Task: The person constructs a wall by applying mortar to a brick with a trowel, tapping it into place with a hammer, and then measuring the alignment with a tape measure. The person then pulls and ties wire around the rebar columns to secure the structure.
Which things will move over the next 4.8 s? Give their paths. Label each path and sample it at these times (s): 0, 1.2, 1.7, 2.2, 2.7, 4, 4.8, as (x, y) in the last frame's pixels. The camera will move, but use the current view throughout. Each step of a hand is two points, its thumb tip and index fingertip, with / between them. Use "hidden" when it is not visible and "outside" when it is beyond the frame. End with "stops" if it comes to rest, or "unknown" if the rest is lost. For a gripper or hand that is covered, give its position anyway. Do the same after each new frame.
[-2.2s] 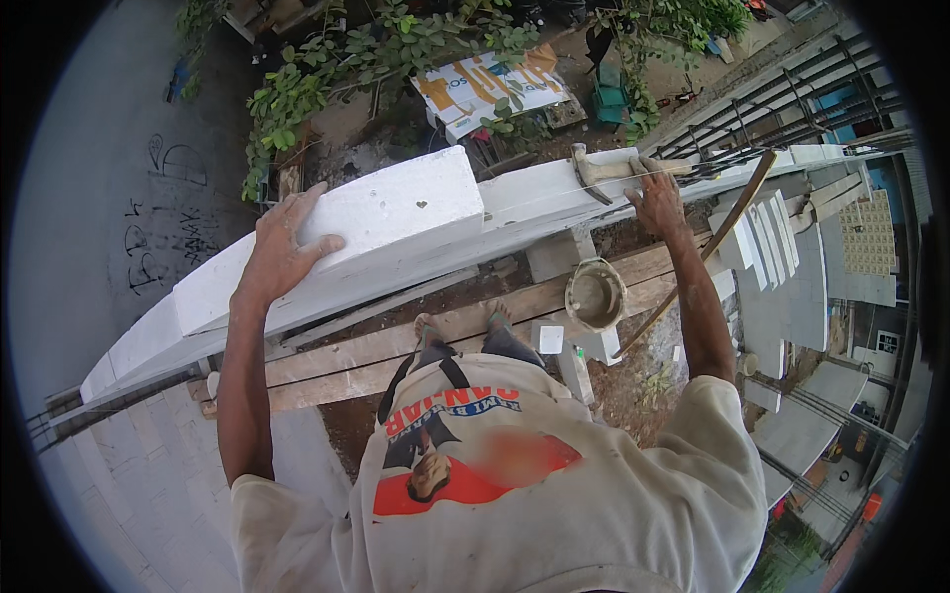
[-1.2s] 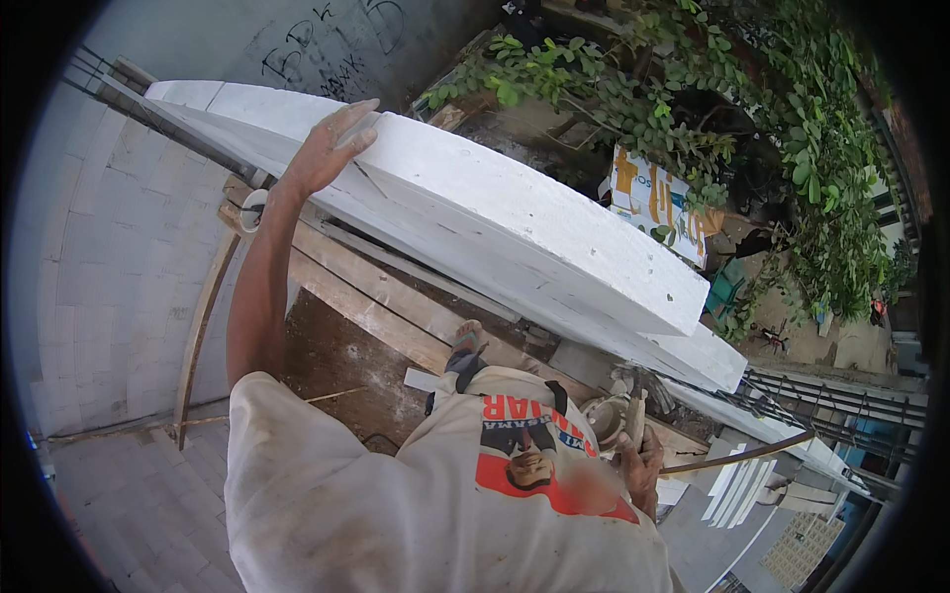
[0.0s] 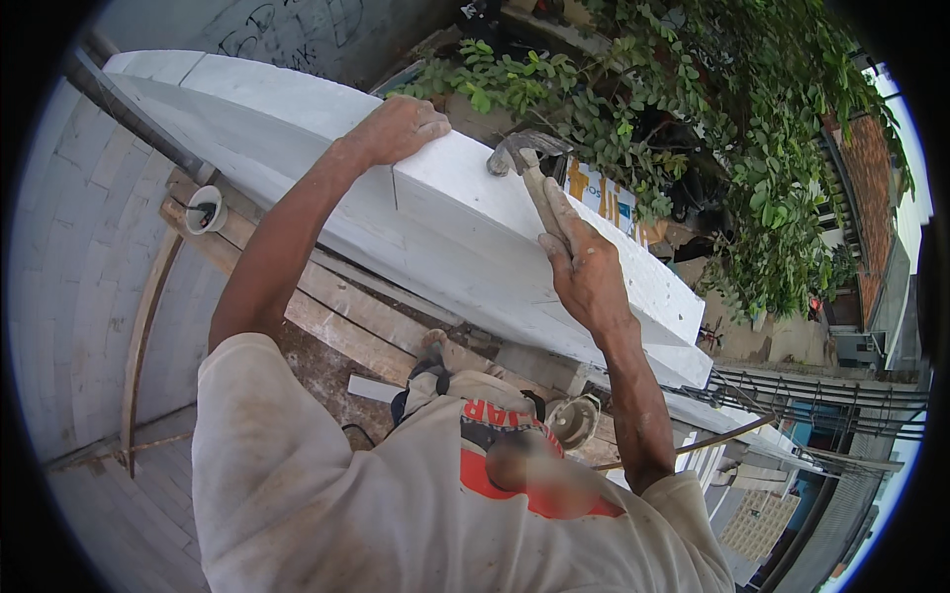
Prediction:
claw hammer with wooden handle: (540, 196) (613, 435) (671, 386) (648, 383) (671, 386) (727, 327) (629, 249)
left hand: (441, 128)/(439, 122) (589, 311)/(617, 248) (620, 267)/(625, 230) (614, 270)/(619, 230) (616, 271)/(626, 236) (605, 254)/(629, 215) (482, 174)/(428, 120)
right hand: (552, 247)/(557, 200) (602, 446)/(624, 429) (678, 384)/(684, 374) (660, 387)/(672, 372) (666, 390)/(677, 374) (713, 357)/(751, 327) (636, 295)/(655, 242)

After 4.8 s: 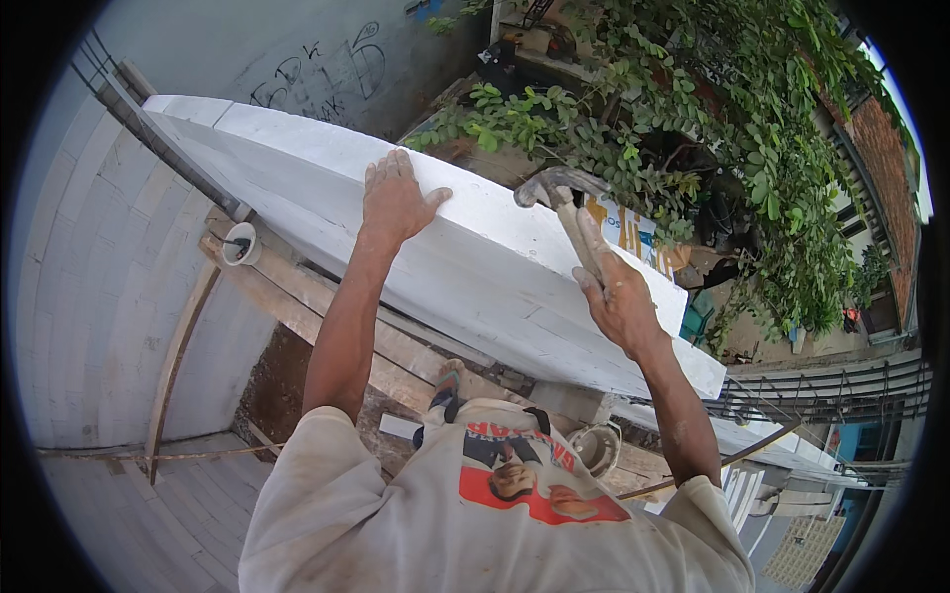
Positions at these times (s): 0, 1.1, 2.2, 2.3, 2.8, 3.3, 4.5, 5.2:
claw hammer with wooden handle: (574, 234) (577, 245) hidden hidden hidden (588, 251) stops
yellow and grey tape measure: hidden hidden hidden hidden (702, 444) (591, 418) (601, 402) (588, 353)
left hand: (444, 190)/(397, 150) (426, 188)/(392, 150) (518, 373)/(507, 353) (517, 374)/(504, 354) (499, 392)/(483, 374) (588, 420)/(583, 413) (593, 410)/(601, 382) (579, 361)/(598, 338)
right hand: (581, 274)/(590, 219) (599, 284)/(593, 265) (740, 417)/(745, 432) (740, 412)/(748, 427) (699, 442)/(697, 439) (604, 432)/(589, 415) (631, 402)/(628, 406) (703, 392)/(702, 392)

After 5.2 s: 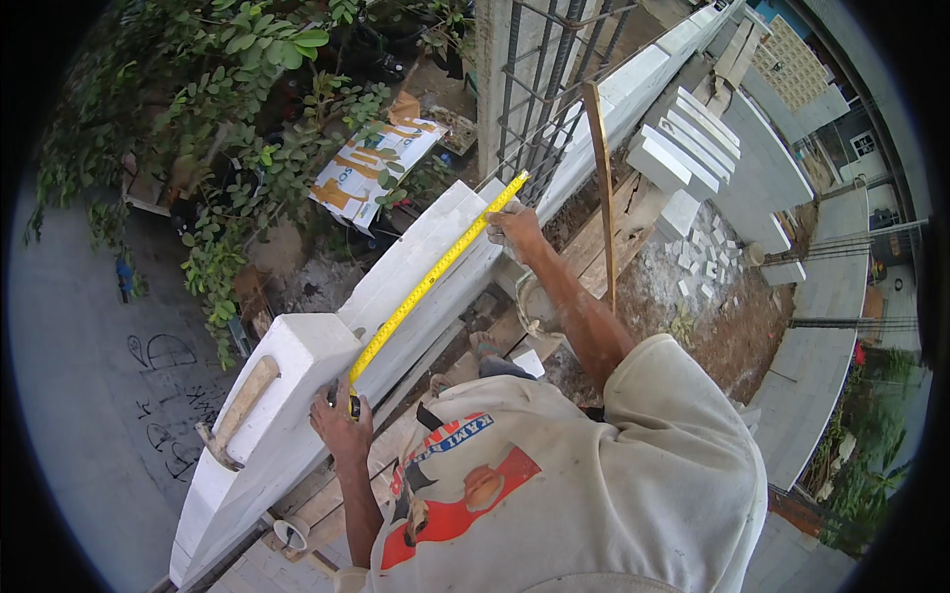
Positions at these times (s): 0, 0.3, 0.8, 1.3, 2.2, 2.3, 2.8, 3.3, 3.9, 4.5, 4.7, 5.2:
yellow and grey tape measure: (349, 402) (352, 398) (351, 398) (353, 397) (363, 409) (371, 418) (413, 382) (441, 376) (510, 317) (603, 159) (576, 129) (574, 124)
left hand: (361, 403)/(343, 378) (364, 399)/(345, 373) (363, 398)/(344, 373) (364, 396)/(345, 371) (380, 412)/(360, 387) (390, 427)/(369, 400) (428, 397)/(405, 362) (435, 361)/(433, 349) (450, 380)/(443, 373) (418, 435)/(413, 436) (411, 418)/(406, 420) (413, 402)/(409, 404)
right hand: (487, 214)/(490, 213) (486, 217)/(490, 213) (482, 216)/(489, 211) (481, 216)/(487, 212) (490, 223)/(495, 219) (495, 239)/(496, 232) (445, 350)/(446, 350) (458, 371)/(448, 348) (508, 317)/(507, 310) (586, 147)/(596, 163) (572, 125)/(589, 142) (578, 143)/(593, 149)

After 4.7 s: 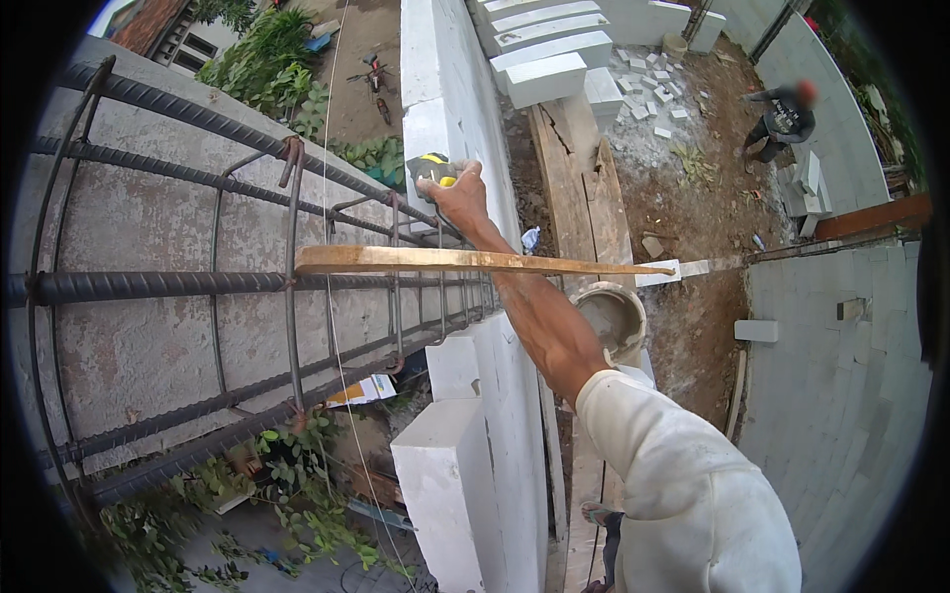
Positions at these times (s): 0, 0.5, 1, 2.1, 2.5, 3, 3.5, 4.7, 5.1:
left hand: (576, 558)/(575, 556) (567, 544)/(566, 541) (604, 569)/(602, 562) (661, 572)/(665, 566) outside outside outside outside (568, 587)/(566, 576)
right hand: (423, 182)/(461, 167) (452, 190)/(475, 168) (666, 426)/(668, 418) outside outside outside outside outside outside

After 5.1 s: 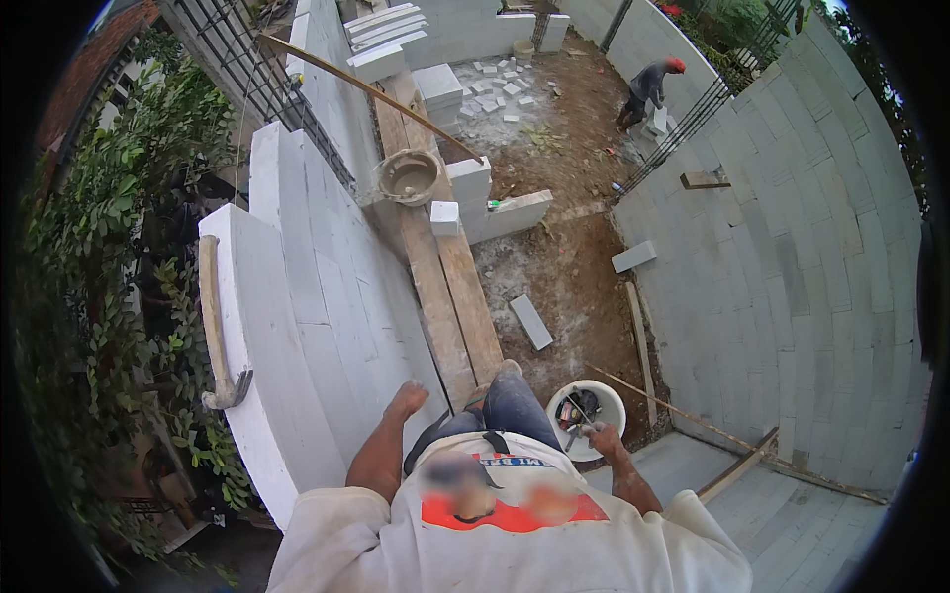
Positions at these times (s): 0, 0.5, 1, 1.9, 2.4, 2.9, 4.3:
white plastic bucket with tools: (585, 420) (556, 332) (513, 192) (476, 75) (438, 42) outside (344, 17)
left hand: (425, 394)/(422, 388) (398, 340)/(394, 340) (394, 272)/(395, 278) (363, 194)/(366, 200) (366, 199)/(365, 202) (386, 151)/(389, 154) (436, 108)/(442, 113)
right hand: (583, 429)/(583, 433) (558, 367)/(562, 371) (546, 253)/(541, 255) (533, 140)/(544, 158) (495, 100)/(503, 107) (410, 43)/(413, 48) (395, 82)/(398, 84)

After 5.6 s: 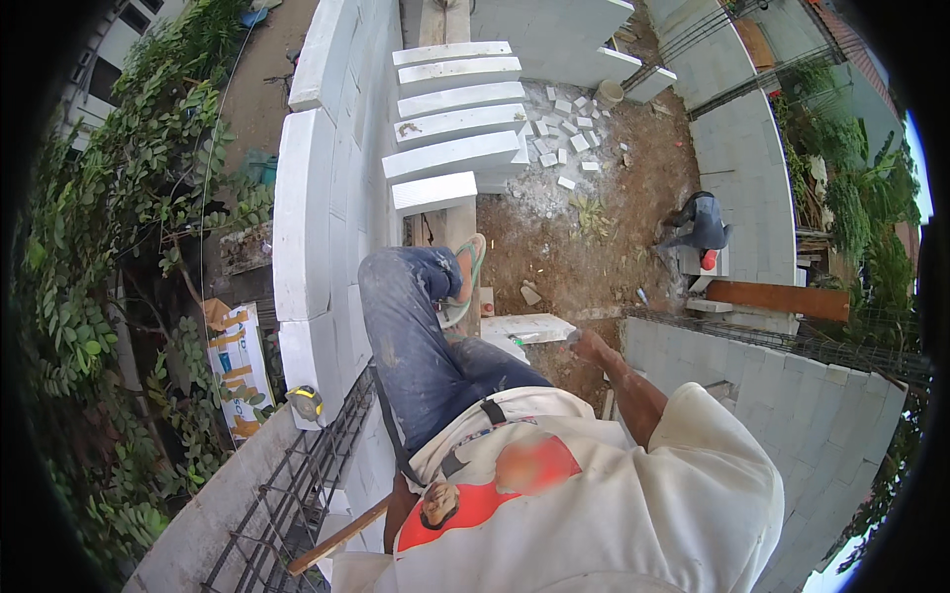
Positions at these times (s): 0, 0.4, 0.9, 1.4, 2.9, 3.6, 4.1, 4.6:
left hand: (422, 429)/(418, 422) (414, 375)/(409, 368) (395, 327)/(391, 323) (368, 210)/(361, 211) (334, 66)/(312, 56) (338, 60)/(309, 71) (343, 69)/(307, 84) (391, 12)/(392, 26)
right hand: (570, 347)/(568, 342) (586, 388)/(586, 390) (565, 248)/(568, 256) (554, 176)/(552, 184) (532, 45)/(531, 45) (559, 36)/(562, 40) (545, 53)/(551, 57) outside

